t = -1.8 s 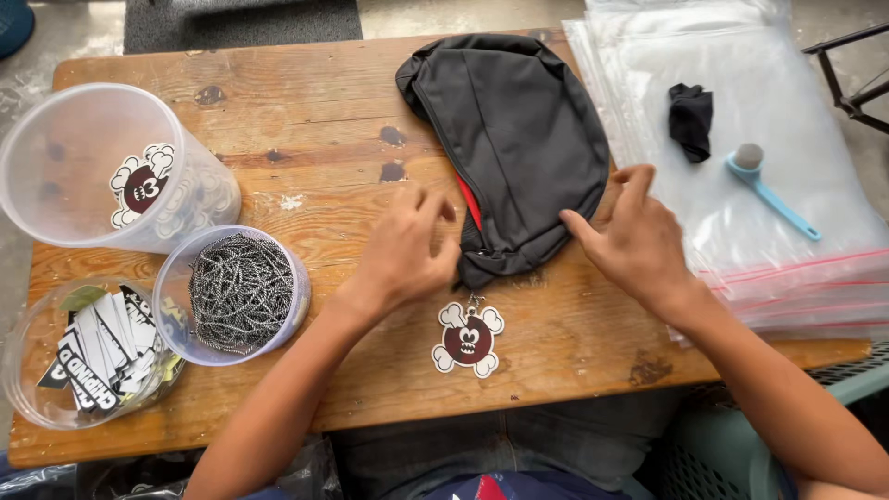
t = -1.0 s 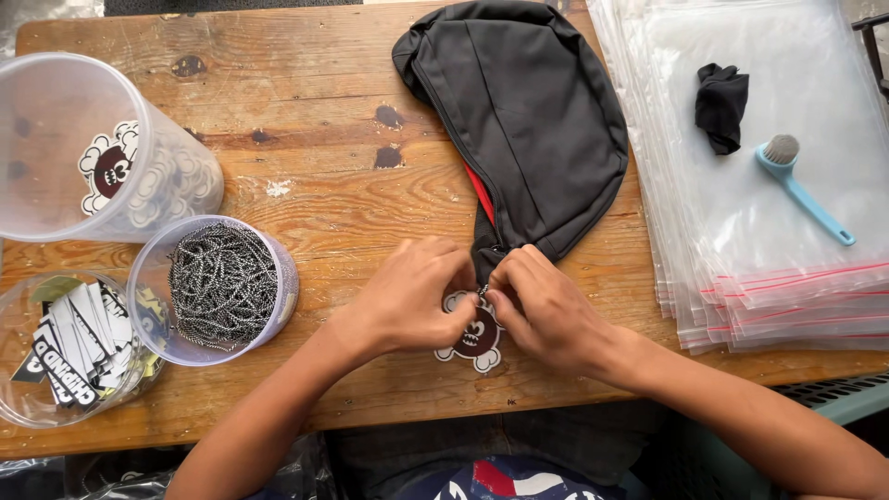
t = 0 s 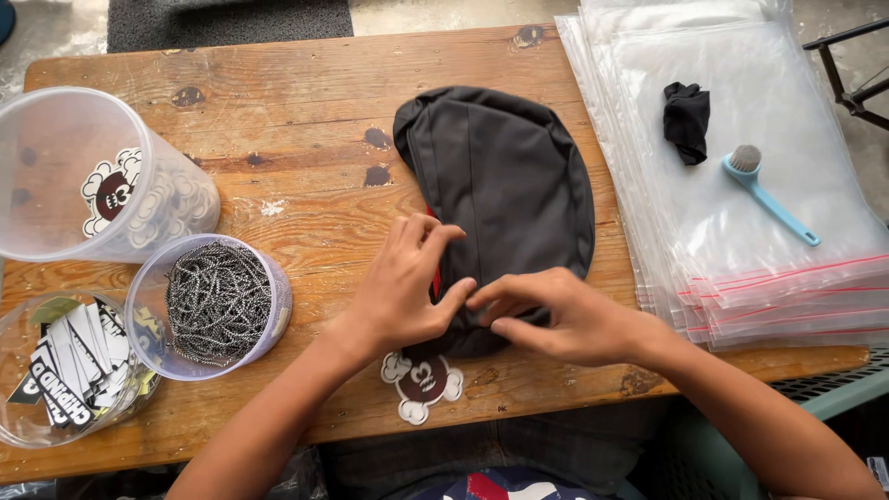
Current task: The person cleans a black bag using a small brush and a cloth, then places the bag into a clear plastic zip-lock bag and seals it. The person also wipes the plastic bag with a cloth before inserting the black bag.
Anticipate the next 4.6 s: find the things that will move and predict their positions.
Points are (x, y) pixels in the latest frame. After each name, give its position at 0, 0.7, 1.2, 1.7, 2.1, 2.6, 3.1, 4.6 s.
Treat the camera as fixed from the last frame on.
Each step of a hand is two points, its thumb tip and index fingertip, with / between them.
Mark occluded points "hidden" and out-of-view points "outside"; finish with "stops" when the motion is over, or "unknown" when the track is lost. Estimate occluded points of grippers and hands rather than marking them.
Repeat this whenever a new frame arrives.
black zip bag with skull tag: (497, 211) (523, 220) (508, 214) (488, 209) (493, 210) (496, 209) (498, 214) (502, 219)
small light blue brush: (765, 194) (752, 192) (608, 210) (484, 272) (491, 274) (491, 275) (465, 235) (522, 87)
left hand: (468, 283)/(461, 235) (467, 253)/(469, 235) (450, 255)/(444, 240) (426, 262)/(436, 252) (437, 267)/(416, 257) (422, 267)/(411, 246) (428, 276)/(417, 228) (427, 278)/(457, 220)
right hand: (500, 325)/(470, 306) (740, 200)/(759, 198) (623, 230)/(617, 215) (497, 278)/(493, 273) (506, 284)/(502, 273) (505, 283)/(502, 274) (484, 243)/(475, 235) (528, 101)/(531, 90)

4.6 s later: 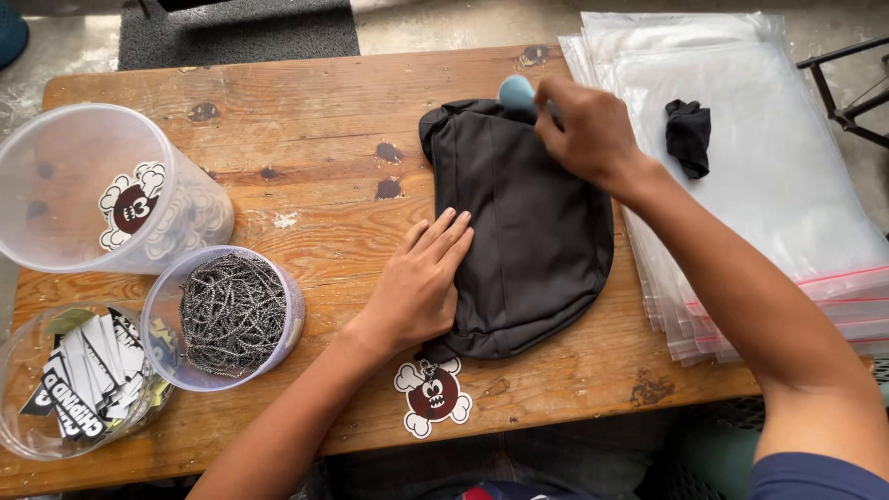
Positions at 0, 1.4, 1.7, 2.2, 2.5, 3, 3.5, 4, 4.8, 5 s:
small light blue brush: (536, 103) (555, 134) (622, 194) (566, 377) (626, 218) (609, 211) (552, 141) (599, 232) (614, 266) (601, 289)
left hand: (442, 287)/(473, 231) (451, 292)/(500, 262) (451, 289)/(498, 262) (450, 292)/(500, 260) (448, 296)/(497, 265) (447, 297)/(501, 264) (448, 298)/(505, 262) (452, 294)/(500, 259) (447, 297)/(500, 264) (440, 292)/(491, 261)
right hand: (540, 116)/(543, 105) (557, 141)/(553, 134) (629, 199)/(623, 194) (583, 374)/(564, 366) (636, 243)/(618, 221) (619, 225)/(612, 209) (548, 148)/(549, 135) (598, 246)/(596, 234) (626, 303)/(622, 264) (601, 287)/(607, 271)

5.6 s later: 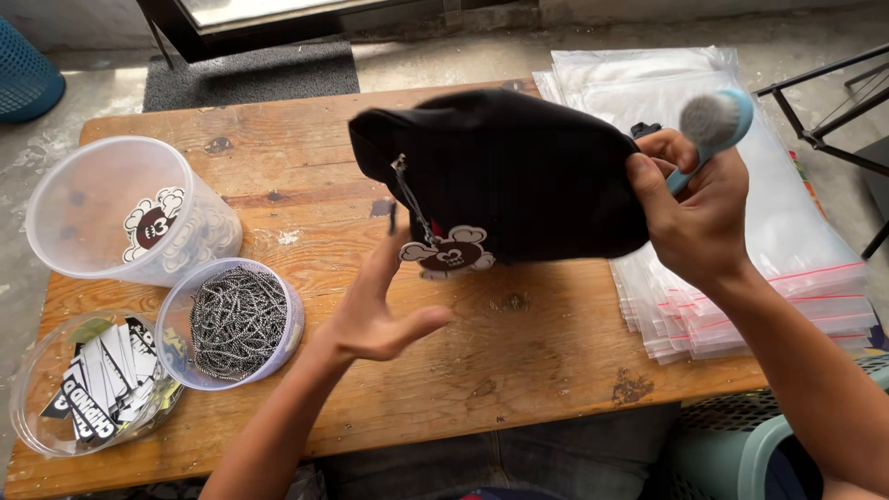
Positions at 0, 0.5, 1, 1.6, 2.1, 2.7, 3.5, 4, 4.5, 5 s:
black zip bag with skull tag: (507, 178) (507, 267) (505, 272) (498, 269) (496, 267) (503, 266) (503, 270) (499, 268) (510, 278) (506, 277)
small light blue brush: (694, 150) (580, 128) (546, 174) (540, 179) (530, 170) (466, 171) (524, 128) (474, 241) (511, 400) (538, 187)
left hand: (451, 310)/(432, 217) (424, 239)/(421, 226) (376, 245)/(354, 197) (428, 272)/(429, 252) (433, 280)/(440, 223) (439, 277)/(437, 220) (437, 279)/(438, 223) (440, 277)/(434, 223) (447, 281)/(443, 231) (437, 281)/(465, 246)
right hand: (637, 157)/(678, 176) (554, 164)/(578, 152) (561, 197)/(561, 179) (563, 203)/(557, 182) (531, 187)/(546, 166) (468, 183)/(461, 170) (524, 140)/(519, 132) (482, 256)/(466, 242) (520, 409)/(505, 401) (541, 201)/(532, 183)

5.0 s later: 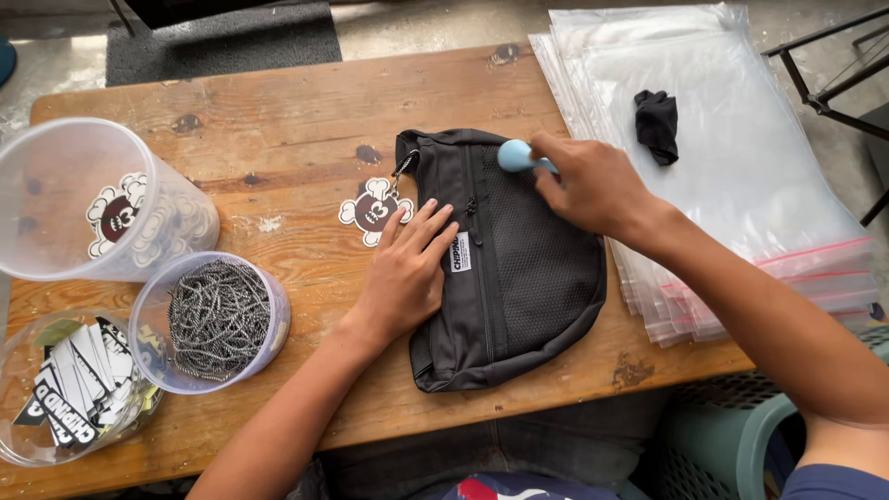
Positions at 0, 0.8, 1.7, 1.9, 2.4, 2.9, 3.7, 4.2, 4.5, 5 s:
small light blue brush: (536, 161) (613, 249) (476, 347) (485, 299) (488, 211) (484, 174) (518, 391) (500, 380) (597, 248) (665, 252)
left hand: (431, 265)/(459, 227) (429, 260)/(451, 223) (429, 262)/(453, 222) (430, 259)/(434, 206) (430, 262)/(436, 209) (430, 262)/(436, 209) (433, 264)/(435, 209) (433, 259)/(438, 208) (432, 260)/(441, 209) (446, 266)/(450, 217)
right hand: (540, 177)/(530, 157) (621, 261)/(604, 246) (486, 351)/(475, 345) (497, 310)/(477, 291) (503, 220)/(483, 213) (494, 189)/(486, 170) (524, 403)/(512, 395) (517, 395)/(492, 374) (607, 269)/(592, 249) (667, 265)/(669, 249)

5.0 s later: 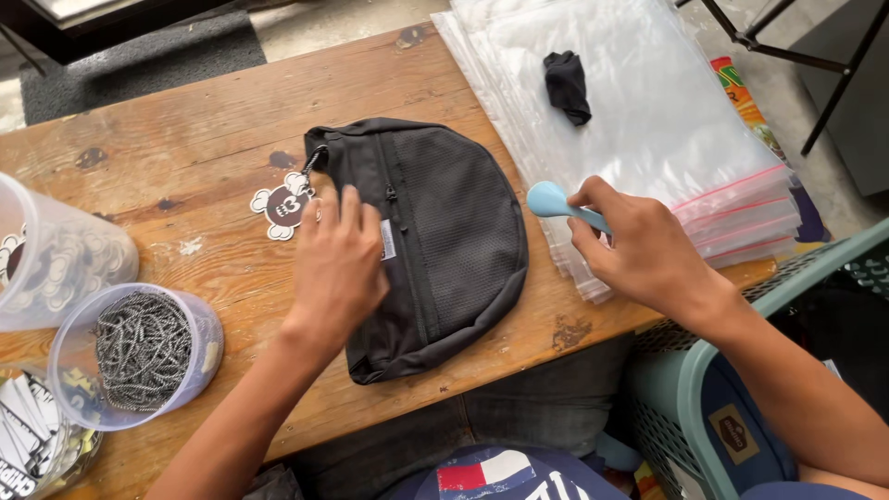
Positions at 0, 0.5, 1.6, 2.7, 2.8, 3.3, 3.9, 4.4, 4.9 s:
small light blue brush: (572, 210) (594, 235) (512, 142) (463, 124) (465, 135) (571, 268) (470, 227) (400, 103) (354, 172)
left hand: (370, 258)/(364, 209) (520, 263)/(498, 271) (475, 189)/(488, 187) (469, 189)/(485, 190) (468, 187)/(483, 186) (474, 204)/(493, 183) (393, 279)/(384, 257) (383, 275)/(377, 263) (374, 274)/(376, 270)
right hand: (575, 223)/(577, 207) (592, 246)/(591, 232) (512, 155)/(509, 141) (461, 130)/(459, 121) (461, 143)/(459, 134) (574, 281)/(576, 270) (494, 244)/(468, 219) (419, 120)/(404, 106) (363, 199)/(369, 162)

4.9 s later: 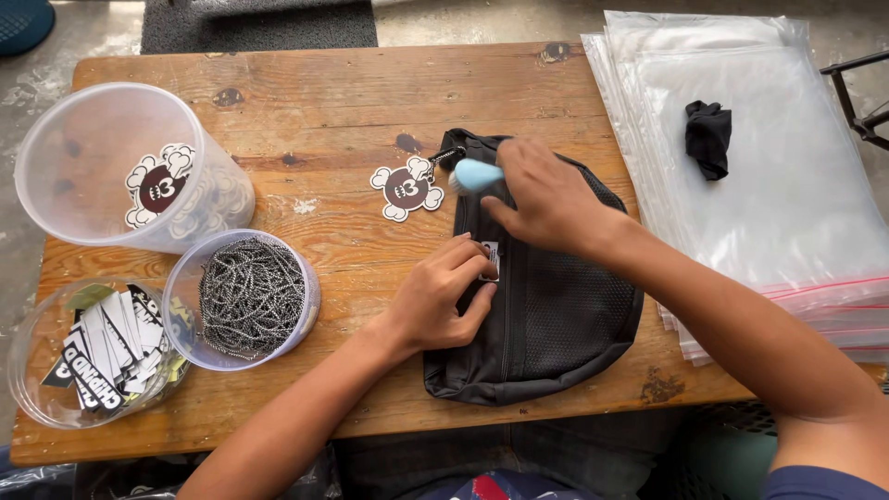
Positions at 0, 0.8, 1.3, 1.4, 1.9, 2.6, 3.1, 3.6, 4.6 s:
black zip bag with skull tag: (533, 271) (481, 224) (478, 232) (493, 236) (496, 242) (496, 241) (497, 245) (482, 253) outside
small light blue brush: (497, 178) (613, 127) (585, 243) (586, 181) (553, 68) (597, 73) (642, 84) (651, 98) (651, 98)
left hand: (491, 283)/(494, 279) (467, 255)/(463, 242) (472, 274)/(470, 242) (475, 277)/(474, 247) (419, 218)/(384, 171) (418, 224)/(388, 182) (414, 214)/(390, 172) (406, 195)/(383, 160) (858, 368)/(887, 318)
right hand: (486, 204)/(502, 169) (589, 162)/(622, 152) (612, 254)/(604, 257) (614, 206)/(600, 192) (550, 113)/(558, 73) (614, 98)/(616, 98) (608, 121)/(644, 91) (491, 130)/(515, 122) outside

